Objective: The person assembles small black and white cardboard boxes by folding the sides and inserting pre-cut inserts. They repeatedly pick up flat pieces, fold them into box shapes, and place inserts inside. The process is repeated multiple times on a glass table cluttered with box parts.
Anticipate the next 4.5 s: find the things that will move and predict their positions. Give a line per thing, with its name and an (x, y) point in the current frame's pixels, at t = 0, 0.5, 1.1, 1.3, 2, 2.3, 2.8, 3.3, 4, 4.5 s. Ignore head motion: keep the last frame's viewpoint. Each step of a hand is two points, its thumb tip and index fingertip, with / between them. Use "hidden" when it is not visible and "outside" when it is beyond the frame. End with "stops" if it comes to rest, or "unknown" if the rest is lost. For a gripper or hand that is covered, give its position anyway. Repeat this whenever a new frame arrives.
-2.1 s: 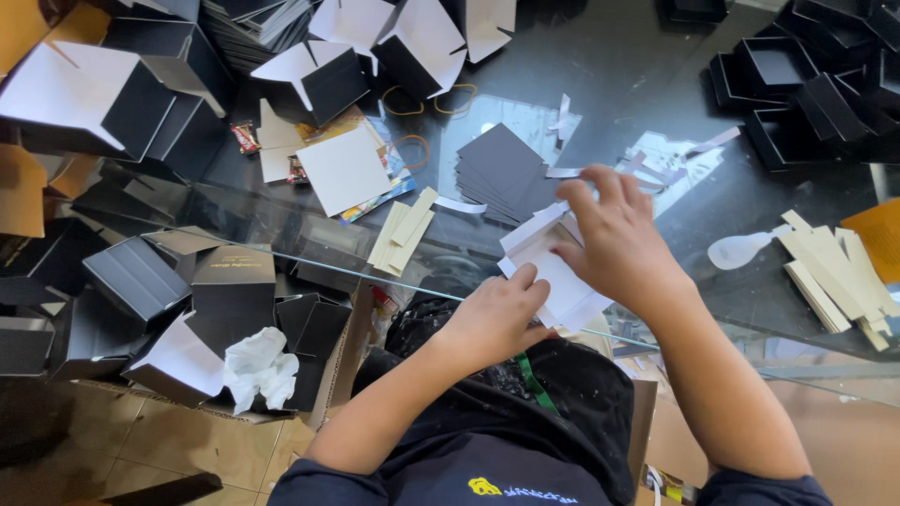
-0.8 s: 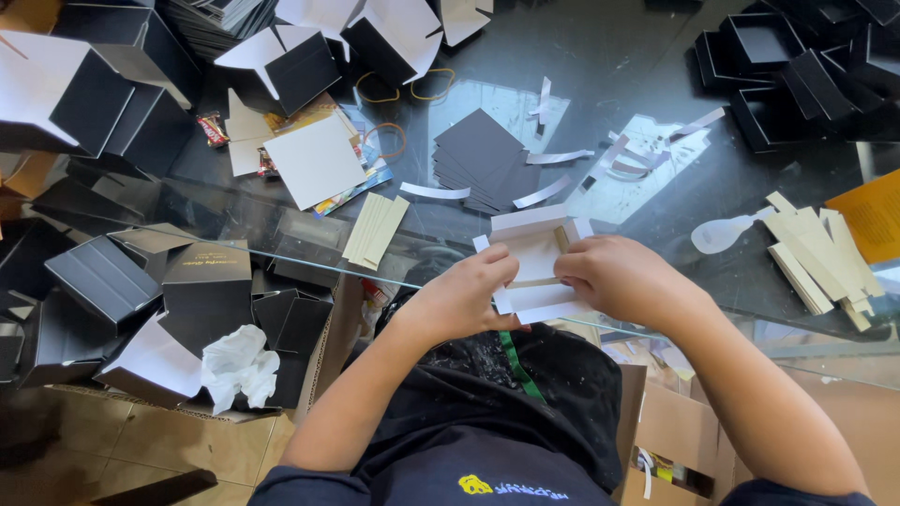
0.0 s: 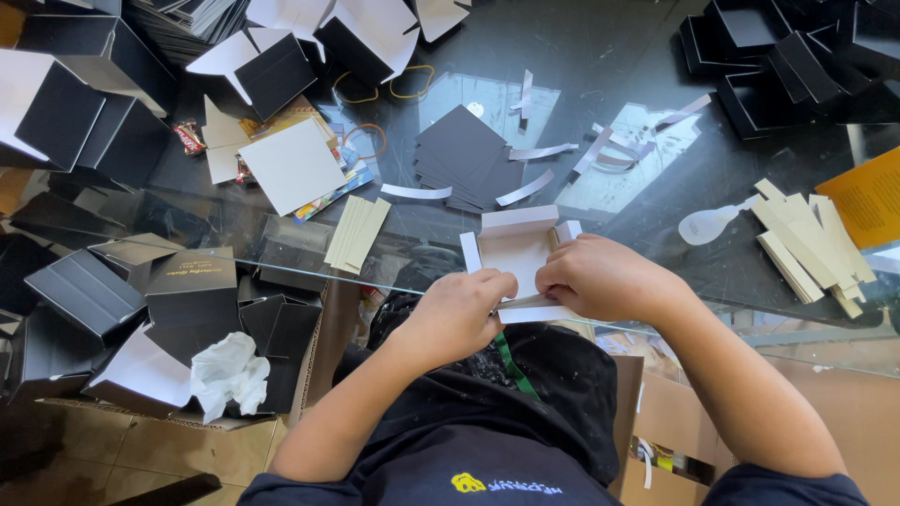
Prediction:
small black and white cardboard box: (522, 263) (524, 262) (524, 263) (522, 258) (525, 249) (535, 244) (532, 236) (533, 246) (537, 265) (526, 270)
cream cardboard strip: hidden hidden hidden hidden hidden hidden (360, 227) (465, 274) (503, 295) (523, 306)
left hand: (496, 316)/(510, 295) (501, 316)/(512, 296) (502, 316)/(513, 304) (505, 312)/(504, 307) (501, 300)/(508, 288) (487, 286)/(485, 255) (366, 244)/(357, 231) (474, 288)/(476, 269) (531, 327)/(509, 293) (498, 324)/(522, 290)
right hand: (556, 295)/(548, 301) (557, 318)/(557, 302) (559, 313)/(556, 310) (557, 308)/(559, 304) (546, 298)/(565, 296) (546, 297)/(535, 275) (621, 256)/(568, 218) (539, 303)/(530, 257) (577, 252)/(559, 252) (558, 303)/(558, 309)

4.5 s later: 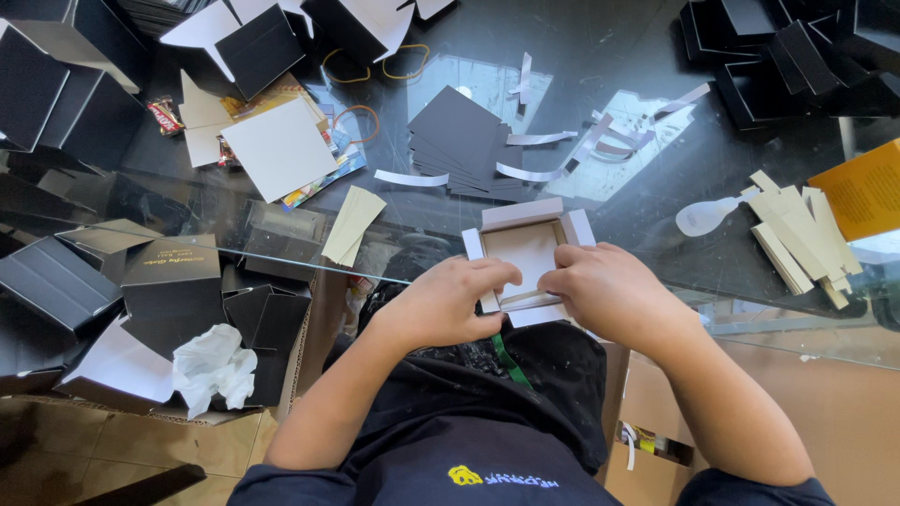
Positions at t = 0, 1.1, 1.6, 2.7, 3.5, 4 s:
left hand: (499, 316)/(523, 281) (500, 311)/(521, 300) (493, 304)/(501, 297) (495, 303)/(495, 299) (505, 301)/(501, 287) (498, 288)/(500, 286)
right hand: (558, 294)/(558, 300) (569, 311)/(571, 309) (567, 296)/(571, 298) (556, 318)/(561, 298) (563, 285)/(548, 264) (553, 274)/(548, 251)

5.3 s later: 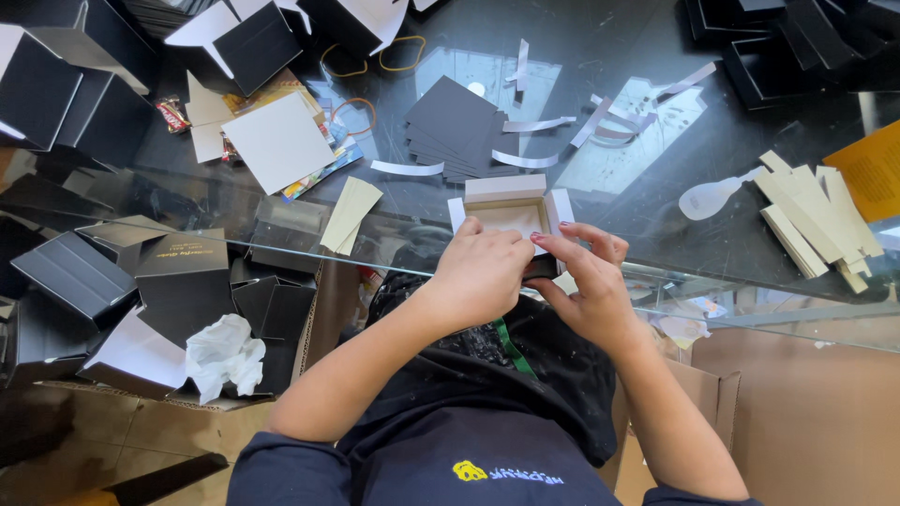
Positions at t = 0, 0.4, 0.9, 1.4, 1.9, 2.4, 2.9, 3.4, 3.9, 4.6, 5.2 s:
small black and white cardboard box: (509, 226) (511, 228) (508, 226) (507, 224) (502, 226) (504, 227) (523, 242) (520, 242) (503, 230) (504, 228) (501, 223)
left hand: (517, 268)/(520, 265) (520, 268)/(518, 271) (489, 288)/(498, 257) (489, 281)/(480, 271) (491, 286)/(493, 284) (496, 291)/(498, 277) (500, 314)/(491, 286) (495, 303)/(494, 281) (484, 284)/(495, 284) (510, 252)/(514, 243) (510, 255)/(513, 262)
right hand: (526, 279)/(538, 238) (525, 278)/(539, 239) (531, 278)/(545, 264) (531, 274)/(539, 257) (529, 279)/(541, 276) (531, 276)/(541, 272) (554, 290)/(547, 280) (531, 310)/(535, 285) (531, 283)/(535, 277) (531, 276)/(536, 258) (526, 271)/(535, 267)

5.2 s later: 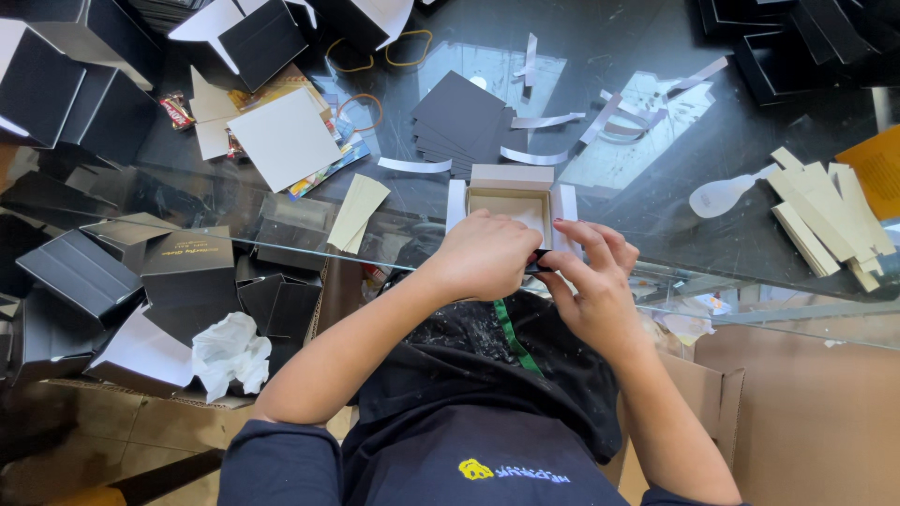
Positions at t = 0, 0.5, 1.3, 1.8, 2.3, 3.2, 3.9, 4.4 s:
small black and white cardboard box: (510, 221) (505, 225) (544, 225) (542, 220) (540, 216) (560, 240) (553, 246) (548, 244)
left hand: (520, 254)/(522, 260) (522, 275)/(516, 278) (514, 277)/(506, 275) (515, 256)/(523, 242) (512, 247)/(517, 248) (536, 300)/(527, 282) (524, 283)/(521, 271) (515, 270)/(520, 265)
right hand: (536, 269)/(545, 265) (540, 272)/(546, 272) (578, 267)/(576, 265) (566, 246)/(574, 244) (553, 265)/(559, 254) (538, 301)/(545, 291) (574, 275)/(575, 273) (564, 276)/(568, 270)

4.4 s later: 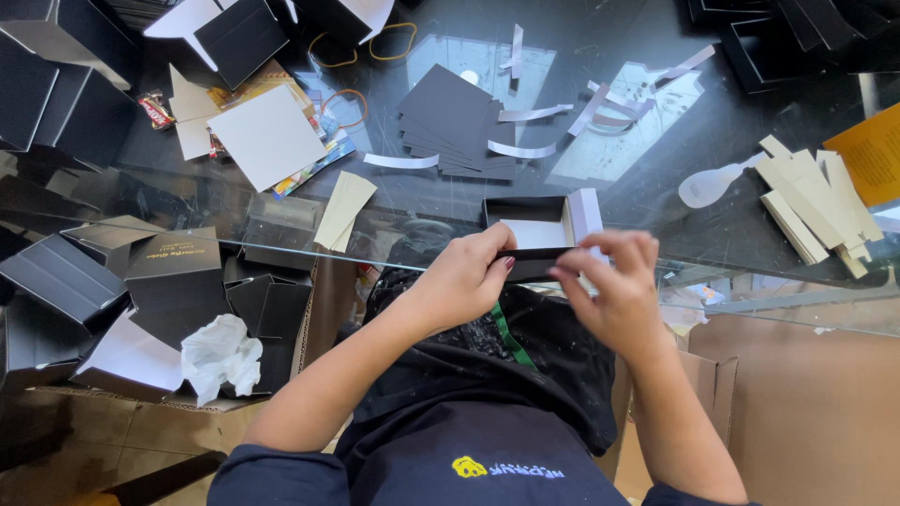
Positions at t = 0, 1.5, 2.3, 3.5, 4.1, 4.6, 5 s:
small black and white cardboard box: (540, 236) (526, 243) (521, 231) (527, 223) (526, 220) (533, 237) (532, 239)
left hand: (507, 263)/(512, 258) (499, 294)/(497, 276) (505, 269)/(506, 256) (498, 260)/(498, 265) (509, 271)/(506, 261) (529, 296)/(506, 257) (518, 296)/(496, 251)
right hand: (556, 268)/(560, 262) (546, 310)/(552, 259) (549, 256)/(564, 269) (550, 258)/(547, 263) (524, 262)/(535, 262) (574, 239)/(567, 189) (586, 249)/(597, 205)

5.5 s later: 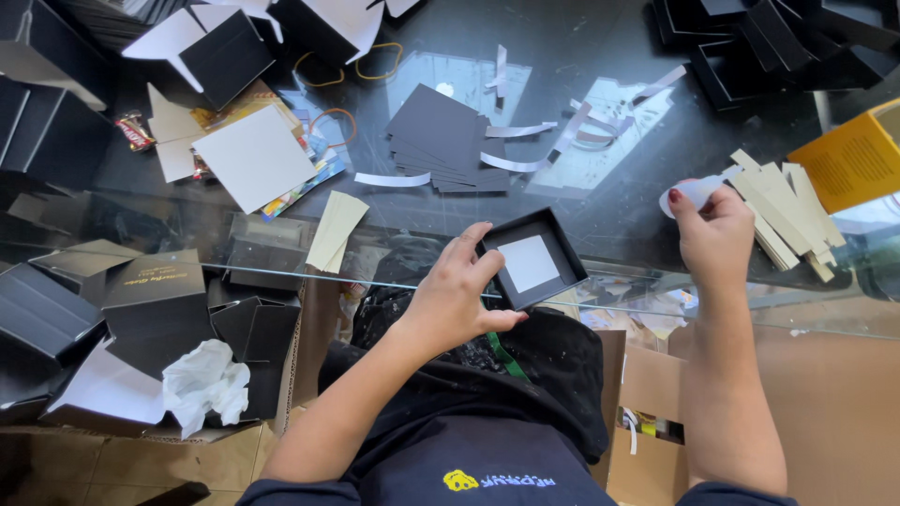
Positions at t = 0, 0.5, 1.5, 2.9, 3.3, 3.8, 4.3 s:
translucent glue bottle: (686, 197) (574, 246) (586, 270) (686, 200) stops
black square card insert: (433, 122) (433, 122) (433, 122) (426, 112) (489, 124) (546, 251) (534, 252)
right hand: (677, 193)/(678, 188) (585, 252)/(575, 234) (612, 277)/(596, 260) (436, 158)/(463, 81) (534, 122)/(534, 117) (585, 252)/(589, 226) (572, 250)/(573, 229)

